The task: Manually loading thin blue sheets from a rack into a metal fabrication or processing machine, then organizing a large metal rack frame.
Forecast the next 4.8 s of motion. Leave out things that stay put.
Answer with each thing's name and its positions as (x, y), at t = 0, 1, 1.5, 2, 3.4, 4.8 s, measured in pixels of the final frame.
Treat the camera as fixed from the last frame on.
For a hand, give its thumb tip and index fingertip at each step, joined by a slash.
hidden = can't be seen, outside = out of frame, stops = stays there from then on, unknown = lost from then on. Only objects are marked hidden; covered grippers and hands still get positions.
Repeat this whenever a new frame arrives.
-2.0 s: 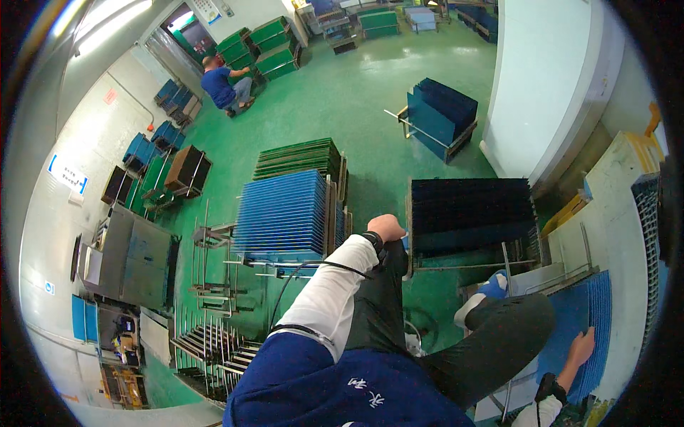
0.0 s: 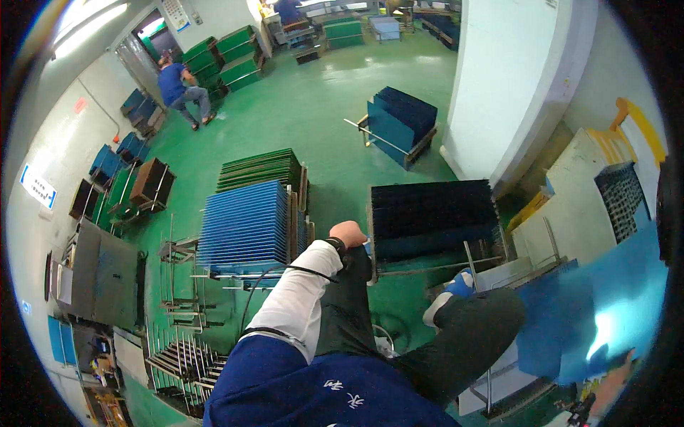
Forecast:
thin blue sheet: (611, 304) (630, 280) stops

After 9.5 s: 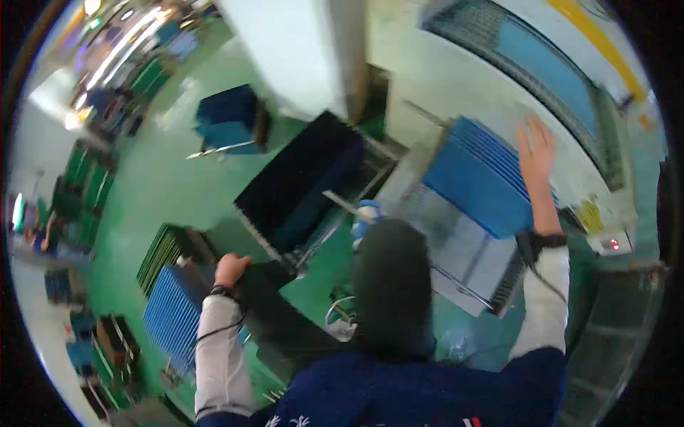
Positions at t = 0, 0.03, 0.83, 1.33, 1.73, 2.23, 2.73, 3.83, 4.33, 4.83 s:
thin blue sheet: (473, 189) (473, 189) (467, 194) (469, 192) (477, 189) (545, 156) (562, 113) (562, 87) stops
thin blue sheet: hidden hidden hidden hidden hidden (492, 195) (492, 195) (492, 195) (492, 195) (465, 196)
right hand: (522, 129)/(529, 115) (512, 140)/(518, 125) (493, 179)/(497, 165) (495, 170)/(500, 159) (515, 157)/(520, 147) (591, 151)/(593, 147) (573, 158)/(573, 156) (560, 132)/(550, 132) (492, 175)/(498, 166) (498, 178)/(502, 162)

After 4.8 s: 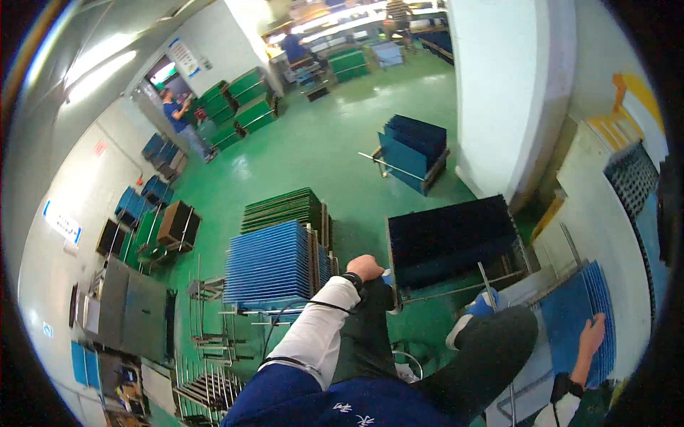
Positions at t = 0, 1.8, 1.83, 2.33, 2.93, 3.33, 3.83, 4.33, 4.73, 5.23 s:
thin blue sheet: (568, 322) (580, 324) (581, 324) (639, 309) hidden (652, 281) hidden hidden hidden hidden

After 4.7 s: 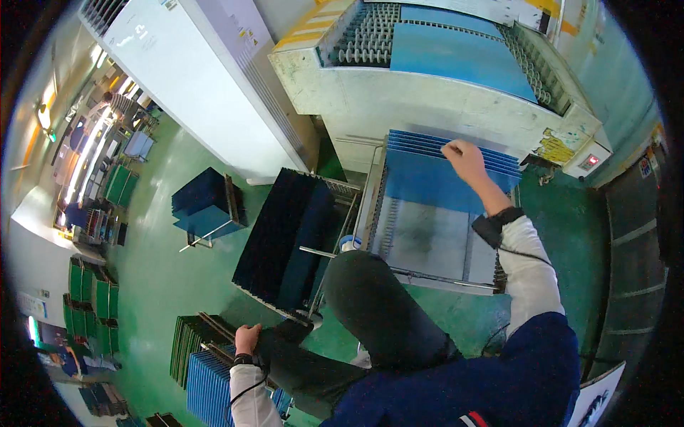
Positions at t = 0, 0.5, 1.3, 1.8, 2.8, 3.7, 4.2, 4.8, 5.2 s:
thin blue sheet: (438, 183) (438, 183) (455, 188) (426, 184) (438, 177) (471, 70) (472, 72) (459, 64) (454, 65)
right hand: (443, 147)/(448, 146) (438, 170)/(441, 156) (440, 168)/(442, 168) (441, 165)/(443, 152) (461, 136)/(463, 121) (536, 115)/(533, 115) (502, 107)/(502, 110) (495, 91)/(493, 98) (494, 89)/(490, 96)

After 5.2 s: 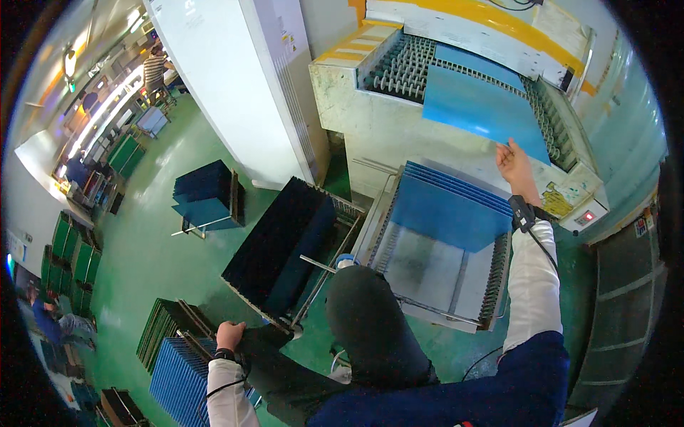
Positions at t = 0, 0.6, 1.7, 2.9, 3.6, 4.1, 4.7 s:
thin blue sheet: (482, 111) (487, 102) (442, 110) stops
left hand: (243, 324)/(237, 329) (245, 323)/(238, 329) (310, 426)/(362, 416) (318, 313)/(324, 321) (437, 411)/(421, 396) (364, 426)/(384, 395) (381, 406)/(405, 374)
right hand: (512, 139)/(507, 145) (506, 133)/(498, 135) (424, 239)/(422, 242) (423, 249)/(420, 252) (436, 237)/(432, 241) (464, 196)/(464, 188) (458, 199)/(461, 191)

